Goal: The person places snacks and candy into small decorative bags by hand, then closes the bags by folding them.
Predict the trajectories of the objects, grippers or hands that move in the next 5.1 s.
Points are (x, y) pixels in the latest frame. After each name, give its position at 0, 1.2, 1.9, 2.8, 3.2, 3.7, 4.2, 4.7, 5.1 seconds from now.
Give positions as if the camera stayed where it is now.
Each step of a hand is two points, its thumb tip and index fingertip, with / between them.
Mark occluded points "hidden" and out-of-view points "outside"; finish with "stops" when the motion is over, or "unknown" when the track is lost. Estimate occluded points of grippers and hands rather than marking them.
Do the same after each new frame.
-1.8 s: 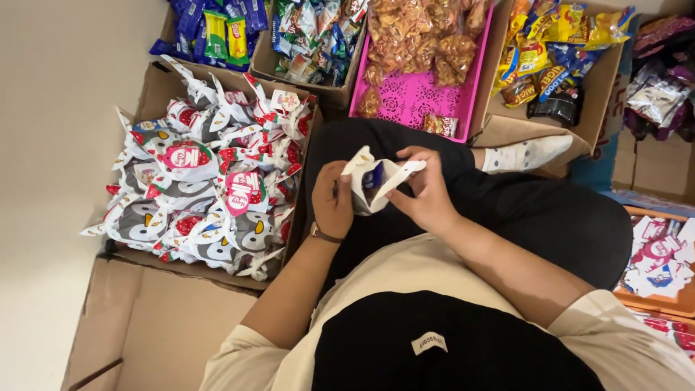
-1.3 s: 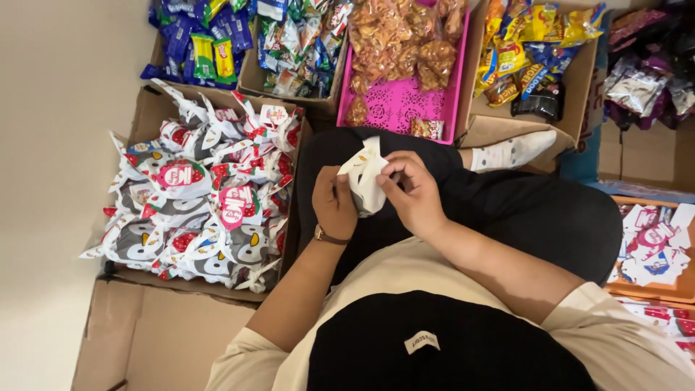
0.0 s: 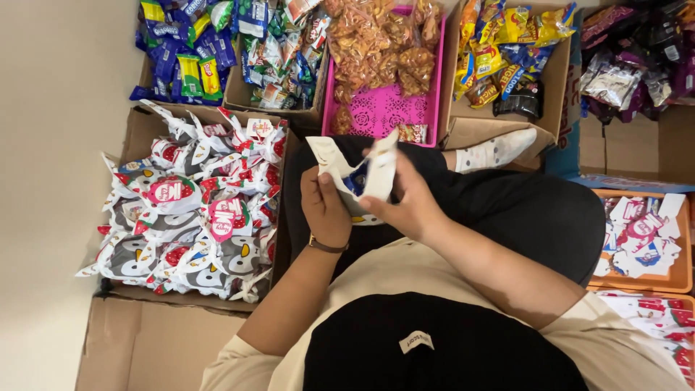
penguin-print treat bag: (358, 185) (400, 175) (401, 183) (426, 201) (428, 209) (394, 182) (372, 158) (373, 155) (356, 154)
pink gift tag: hidden hidden hidden hidden hidden hidden hidden (575, 238) (593, 230)
left hand: (321, 173)/(331, 171) (410, 212)/(376, 163) (375, 161)/(382, 160) (398, 177)/(407, 169) (402, 154)/(415, 182) (354, 152)/(377, 153) (326, 130)/(351, 133) (325, 126)/(345, 125) (321, 127)/(312, 125)
right hand: (360, 205)/(378, 147) (447, 134)/(433, 139) (422, 133)/(420, 147) (481, 120)/(489, 116) (561, 108)/(560, 93) outside (627, 247)/(626, 243) (585, 245)/(599, 233) (581, 236)/(588, 246)

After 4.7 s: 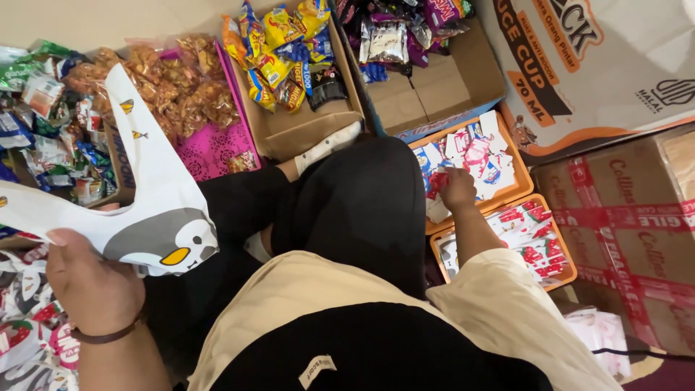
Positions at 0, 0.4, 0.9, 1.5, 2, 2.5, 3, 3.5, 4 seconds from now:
penguin-print treat bag: (154, 230) (143, 233) (135, 237) (159, 255) (164, 264) (159, 272) (126, 297) (134, 297) (136, 264)
pink gift tag: (438, 182) (443, 171) (452, 154) (404, 113) (283, 124) (267, 160) (250, 198) (232, 239) (225, 281)
left hand: (52, 238)/(103, 216) (66, 234)/(65, 232) (20, 252)/(77, 222) (85, 238)/(144, 244) (96, 249)/(157, 258) (115, 265)/(148, 250) (60, 295)/(129, 285) (53, 288)/(123, 294) (53, 262)/(99, 244)
right hand: (440, 188)/(446, 172) (436, 181)/(445, 186) (451, 154)/(444, 135) (405, 100)/(415, 92) (288, 134)/(269, 98) (227, 165)/(204, 140) (185, 202)/(154, 192) (188, 225)/(162, 227) (204, 187)/(200, 155)

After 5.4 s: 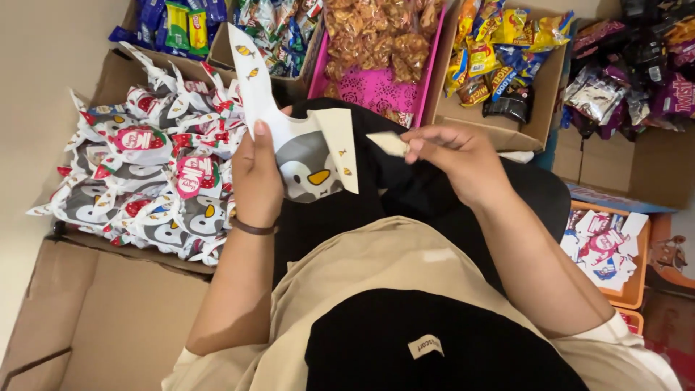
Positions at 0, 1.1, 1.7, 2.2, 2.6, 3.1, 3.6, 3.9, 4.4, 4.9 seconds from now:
penguin-print treat bag: (304, 159) (385, 179) (377, 193) (370, 188) (370, 191) (379, 195) (399, 210) (404, 212) (403, 209) (404, 205)
pink gift tag: (387, 143) (382, 159) (471, 125) (478, 129) (466, 139) (473, 156) hidden hidden hidden hidden
left hand: (259, 118)/(285, 114) (366, 162)/(380, 157) (347, 153)/(372, 171) (344, 167)/(362, 172) (353, 171)/(370, 167) (356, 176)/(375, 163) (371, 172)/(384, 200) (373, 173)/(384, 204) (371, 178)/(391, 167) (373, 165)/(386, 197)
right hand: (412, 146)/(406, 135) (386, 179)/(390, 148) (486, 121)/(492, 107) (498, 126)/(503, 112) (493, 133)/(492, 107) (474, 147)/(485, 139) (507, 164)/(499, 156) (496, 178)/(502, 147) (478, 179)/(498, 120) (498, 147)/(492, 137)

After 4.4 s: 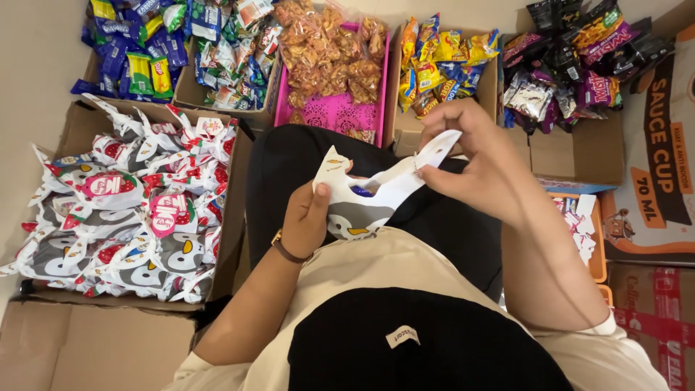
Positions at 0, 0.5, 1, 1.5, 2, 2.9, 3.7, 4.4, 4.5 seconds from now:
penguin-print treat bag: (358, 211) (358, 207) (361, 207) (368, 206) (374, 207) (352, 199) (376, 200) stops
left hand: (325, 186)/(345, 175) (320, 173)/(340, 202) (324, 175)/(341, 206) (327, 181)/(348, 159) (331, 167)/(356, 191) (311, 162)/(340, 174) (350, 178)/(369, 177) (336, 168)/(357, 162) (341, 171)/(360, 165)
right hand: (420, 173)/(425, 119) (433, 143)/(425, 135) (412, 175)/(423, 169) (423, 153)/(417, 164) (414, 162)/(417, 174) (419, 189)/(410, 161) (415, 146)/(409, 150) (402, 164)/(393, 145) (395, 169)/(394, 141)

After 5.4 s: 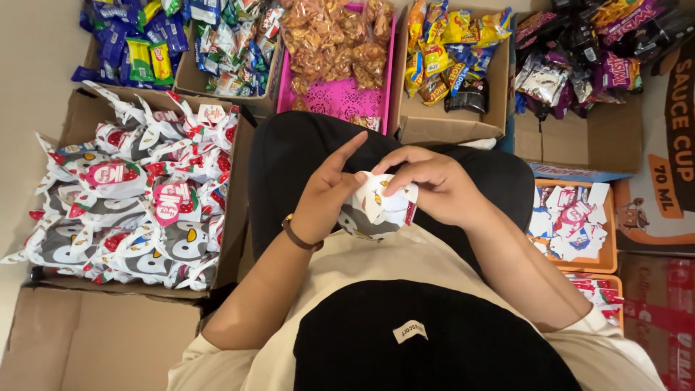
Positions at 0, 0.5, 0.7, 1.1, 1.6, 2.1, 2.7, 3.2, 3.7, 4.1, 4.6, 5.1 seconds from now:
penguin-print treat bag: (375, 206) (363, 196) (371, 204) (348, 198) (326, 200) (316, 200) (293, 195) (284, 239) (240, 248) (222, 174) (87, 147) (95, 144)
pink gift tag: (409, 213) (402, 202) (399, 197) (393, 187) hidden hidden (347, 168) (364, 173) (379, 177) hidden hidden hidden
left hand: (357, 177)/(358, 137) (351, 166)/(366, 144) (356, 183)/(372, 159) (344, 158)/(357, 149) (321, 152)/(335, 148) (326, 154)/(342, 152) (303, 154)/(323, 143) (380, 216)/(339, 128) (348, 181)/(347, 186) (245, 149)/(242, 143) (63, 142)/(62, 149) (77, 168)/(69, 162)
right hand: (395, 192)/(386, 193) (388, 176)/(371, 167) (397, 180)/(370, 175) (368, 209)/(355, 197) (367, 185)/(358, 162) (366, 187)/(364, 186) (362, 221)/(370, 223) (379, 186)/(381, 181) (376, 187)/(365, 138) (387, 189)/(372, 146) unknown

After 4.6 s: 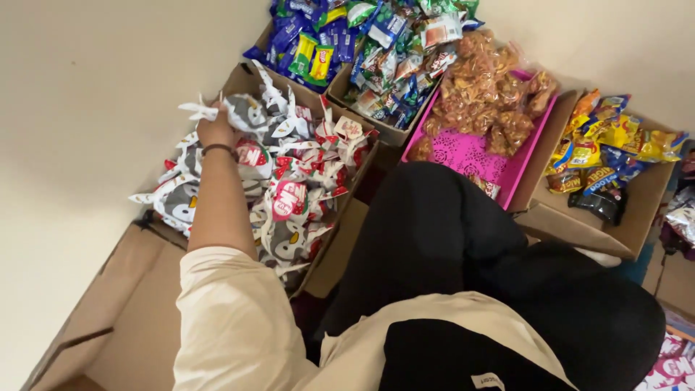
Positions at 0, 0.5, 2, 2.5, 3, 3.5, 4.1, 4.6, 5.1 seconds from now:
penguin-print treat bag: (241, 113) (241, 111) hidden hidden (337, 132) stops
penguin-print treat bag: hidden hidden outside outside (669, 306) (608, 250) (615, 264) (600, 271) (557, 261)
left hand: (220, 101)/(214, 105) (216, 124)/(210, 116) (441, 176)/(439, 157) (468, 188)/(471, 166) (638, 290)/(660, 226) (599, 240)/(618, 231) (581, 248)/(594, 204) (573, 250)/(606, 216) (558, 240)/(574, 233)

